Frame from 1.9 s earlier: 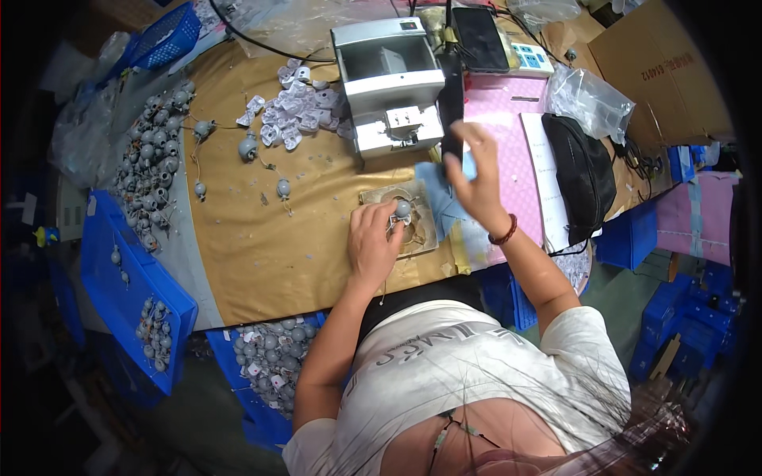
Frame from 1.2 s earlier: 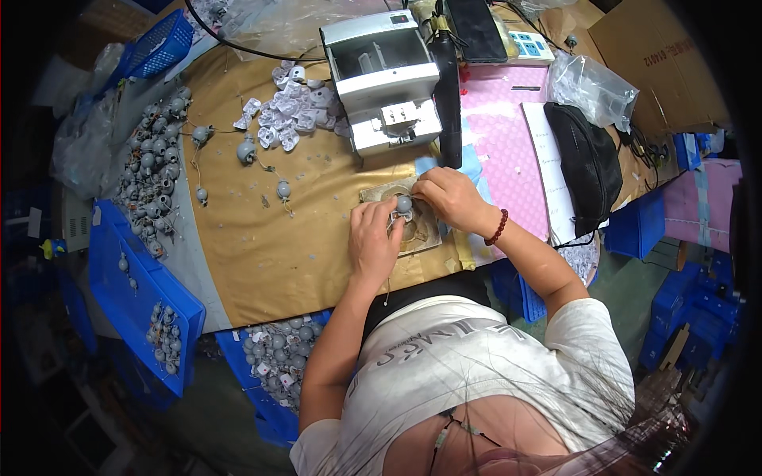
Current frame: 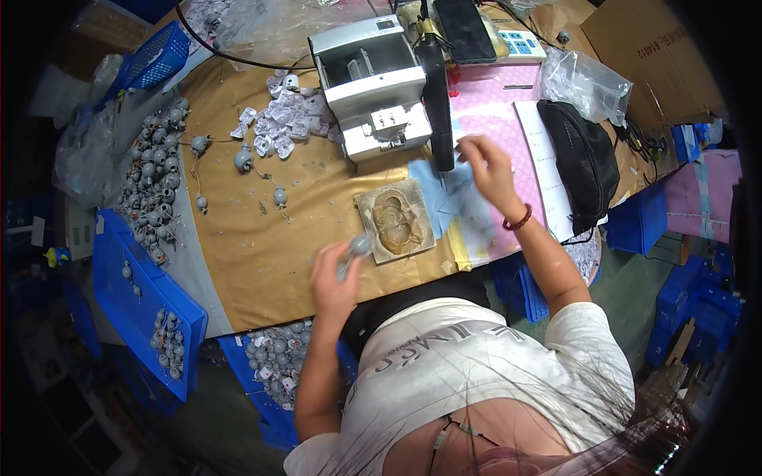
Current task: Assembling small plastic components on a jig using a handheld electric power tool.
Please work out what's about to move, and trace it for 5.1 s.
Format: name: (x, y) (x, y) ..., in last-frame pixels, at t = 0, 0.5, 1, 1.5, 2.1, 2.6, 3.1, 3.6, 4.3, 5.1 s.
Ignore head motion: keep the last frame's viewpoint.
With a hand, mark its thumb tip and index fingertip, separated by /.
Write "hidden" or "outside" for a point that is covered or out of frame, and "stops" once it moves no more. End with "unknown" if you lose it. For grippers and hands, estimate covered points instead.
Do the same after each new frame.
grey wired ball pair: (243, 159) (243, 159) (243, 159) (243, 159) (243, 159) (264, 193) (339, 239) (387, 251) (387, 229) (405, 216)
white plastic shell: (285, 148) (285, 148) (301, 163) (355, 228) (391, 216) stops
left hand: (357, 260)/(346, 246) (292, 316)/(284, 306) (302, 175)/(297, 165) (359, 236)/(353, 220) (272, 183)/(263, 163) (280, 202)/(262, 173) (353, 254)/(339, 235) (394, 269)/(399, 257) (384, 243)/(386, 222) (385, 240)/(392, 218)
right hand: (457, 155)/(456, 146) (455, 152)/(450, 141) (472, 140)/(465, 134) (434, 194)/(431, 187) (406, 232)/(398, 222) (371, 218)/(356, 196) (386, 227)/(376, 214) (408, 234)/(401, 224) (417, 235)/(400, 221) (435, 209)/(429, 195)

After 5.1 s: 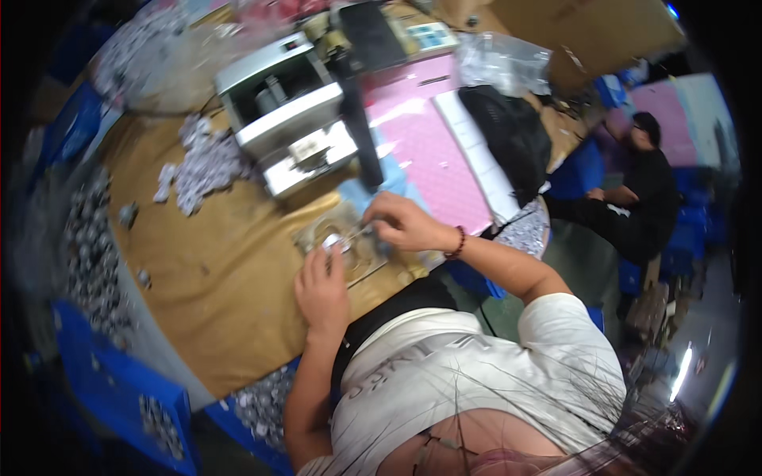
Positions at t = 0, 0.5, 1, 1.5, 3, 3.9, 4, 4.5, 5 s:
black electric screwdriver: (357, 125) (357, 125) (357, 125) (357, 125) (303, 109) (328, 205) (322, 218) (308, 255) (302, 199)
left hand: (333, 272)/(334, 248) (335, 274)/(334, 253) (336, 270)/(337, 252) (337, 256)/(327, 235) (339, 255)/(328, 235) (339, 257)/(327, 238) (336, 255)/(326, 240) (332, 256)/(312, 240) (320, 251)/(305, 234)
right hand: (375, 227)/(365, 215) (345, 246)/(332, 228) (343, 245)/(331, 220) (361, 136)/(371, 99) (275, 170)/(266, 115) (307, 264)/(291, 201) (313, 272)/(293, 224) (314, 286)/(292, 244) (308, 242)/(299, 197)

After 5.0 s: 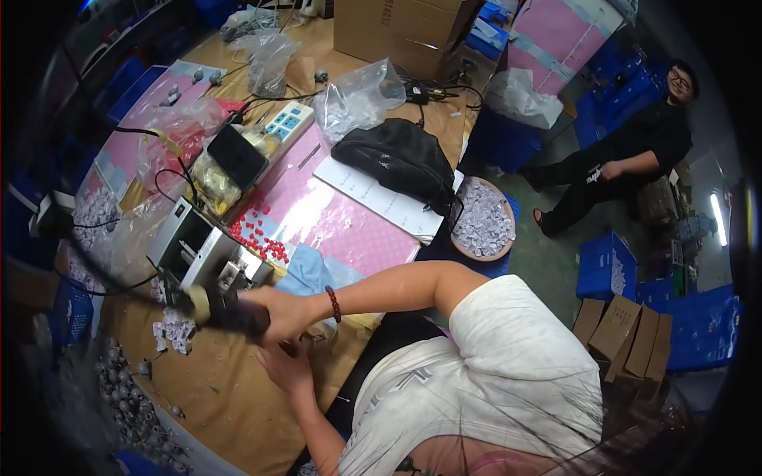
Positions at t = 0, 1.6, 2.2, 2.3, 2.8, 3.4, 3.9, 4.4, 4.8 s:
black electric screwdriver: (236, 315) (244, 230) stops
grey wired ball pair: (144, 368) (144, 368) (144, 368) (144, 368) (144, 368) (144, 368) (144, 368) (161, 383) (230, 387)
white plastic shell: (161, 344) (161, 344) (161, 344) (161, 344) (161, 343) (300, 337) (290, 335) (281, 339) (281, 339)
left hand: (290, 341)/(271, 333) (298, 344)/(282, 337) (292, 463)/(278, 458) (276, 454)/(262, 449) (169, 346)/(155, 338) (305, 345)/(295, 329) (189, 366)/(166, 357) (168, 383)/(152, 374) (249, 392)/(221, 386)
right hand: (254, 343)/(233, 315) (261, 307)/(258, 310) (280, 207)/(269, 200) (280, 206)/(269, 201) (287, 208)/(283, 206) (295, 306)/(289, 303) (310, 335)/(298, 334) (288, 326)/(282, 324) (261, 368)/(235, 360)

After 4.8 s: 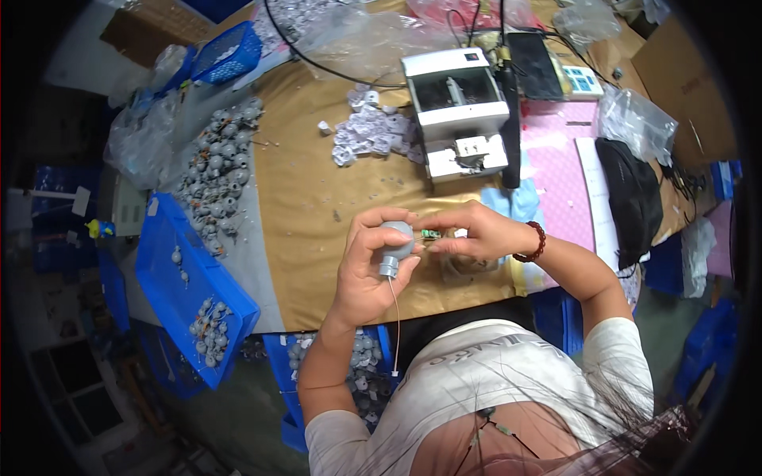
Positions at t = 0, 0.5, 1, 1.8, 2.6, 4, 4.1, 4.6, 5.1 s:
black electric screwdriver: (510, 125) (510, 125) (510, 125) (510, 125) (510, 125) (511, 126) (521, 125) (503, 99) (503, 153)
grey wired ball pair: (396, 242) (451, 262) (450, 269) (467, 244) (484, 224) (470, 237) (469, 237) (466, 236) (468, 243)
left hand: (412, 262)/(403, 237) (465, 305)/(470, 278) (455, 277)/(455, 259) (458, 267)/(460, 244) (456, 265)/(462, 244) (465, 249)/(464, 227) stops
right hand: (436, 250)/(415, 220) (481, 253)/(473, 243) (478, 256)/(465, 243) (490, 237)/(481, 222) (494, 227)/(486, 210) (503, 131)/(514, 109) (507, 132)/(523, 111) (455, 116)/(472, 100) (460, 200)/(464, 146)

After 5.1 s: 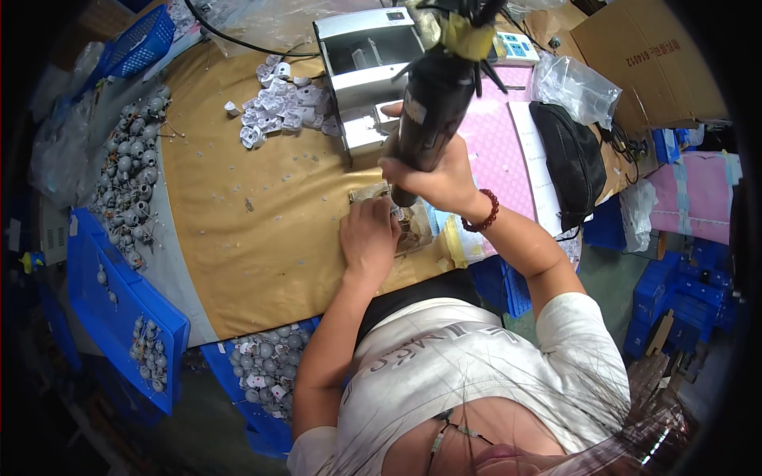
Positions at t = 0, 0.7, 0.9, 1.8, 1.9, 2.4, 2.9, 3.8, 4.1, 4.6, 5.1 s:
black electric screwdriver: (431, 113) (450, 198) (440, 214) (440, 80) stops
grey wired ball pair: (395, 218) hidden hidden (391, 211) (392, 211) (392, 211) (296, 342) hidden hidden hidden hidden
white plastic shell: (231, 108) (231, 108) (231, 108) (231, 108) (231, 108) (231, 108) (231, 108) (220, 116) (278, 227) (393, 215) (390, 214)
left hand: (392, 223)/(385, 205) (394, 221)/(387, 205) (396, 224)/(388, 205) (389, 226)/(382, 207) (390, 226)/(384, 206) (389, 225)/(385, 207) (299, 354)/(288, 339) (222, 128)/(221, 117) (278, 237)/(274, 229) (390, 227)/(394, 206) (182, 199)/(164, 187)
right hand: (382, 169)/(384, 107) (394, 226)/(392, 192) (393, 233)/(389, 205) (406, 178)/(402, 161) (395, 196)/(390, 186) (382, 176)/(377, 178) (442, 155)/(436, 148) (440, 161)/(434, 158) (437, 178)/(427, 167) (406, 218)/(411, 209) (405, 224)/(397, 216)

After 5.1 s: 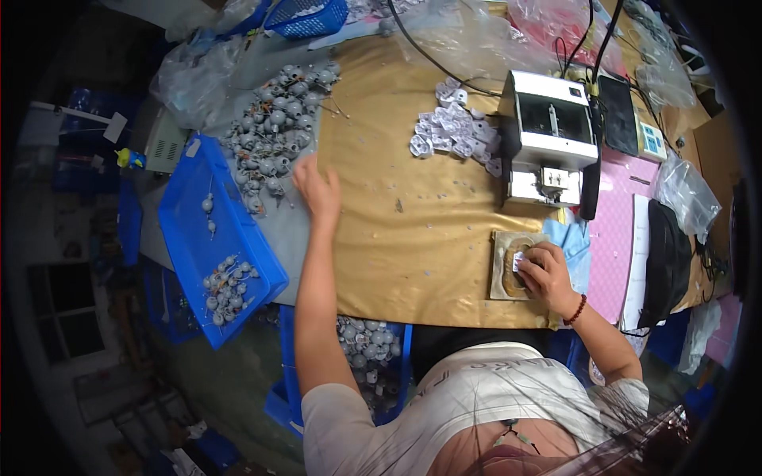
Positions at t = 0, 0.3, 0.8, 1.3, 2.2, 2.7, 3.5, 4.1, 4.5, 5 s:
grey wired ball pair: hidden hidden (397, 224) (373, 236) (464, 274) (497, 286) (506, 270) (542, 270) (550, 263) (520, 255)
grey wired ball pair: hidden hidden (389, 173) (424, 168) stops
grey wired ball pair: hidden hidden (420, 230) (423, 278) stops
left hand: (332, 172)/(317, 155) (302, 155)/(293, 139) (393, 227)/(373, 189) (369, 235)/(355, 204) (467, 296)/(465, 257) (490, 285)/(503, 274) (499, 268)/(511, 256) (497, 283)/(516, 263) (496, 283)/(517, 264) (503, 281)/(513, 269)
right hand: (525, 274)/(523, 265) (530, 275)/(529, 263) (544, 257)/(541, 250) (532, 266)/(531, 259) (506, 273)/(499, 254) (529, 282)/(527, 271) (522, 285)/(521, 271) (557, 281)/(556, 258) (550, 273)/(547, 255) (520, 264)/(532, 250)

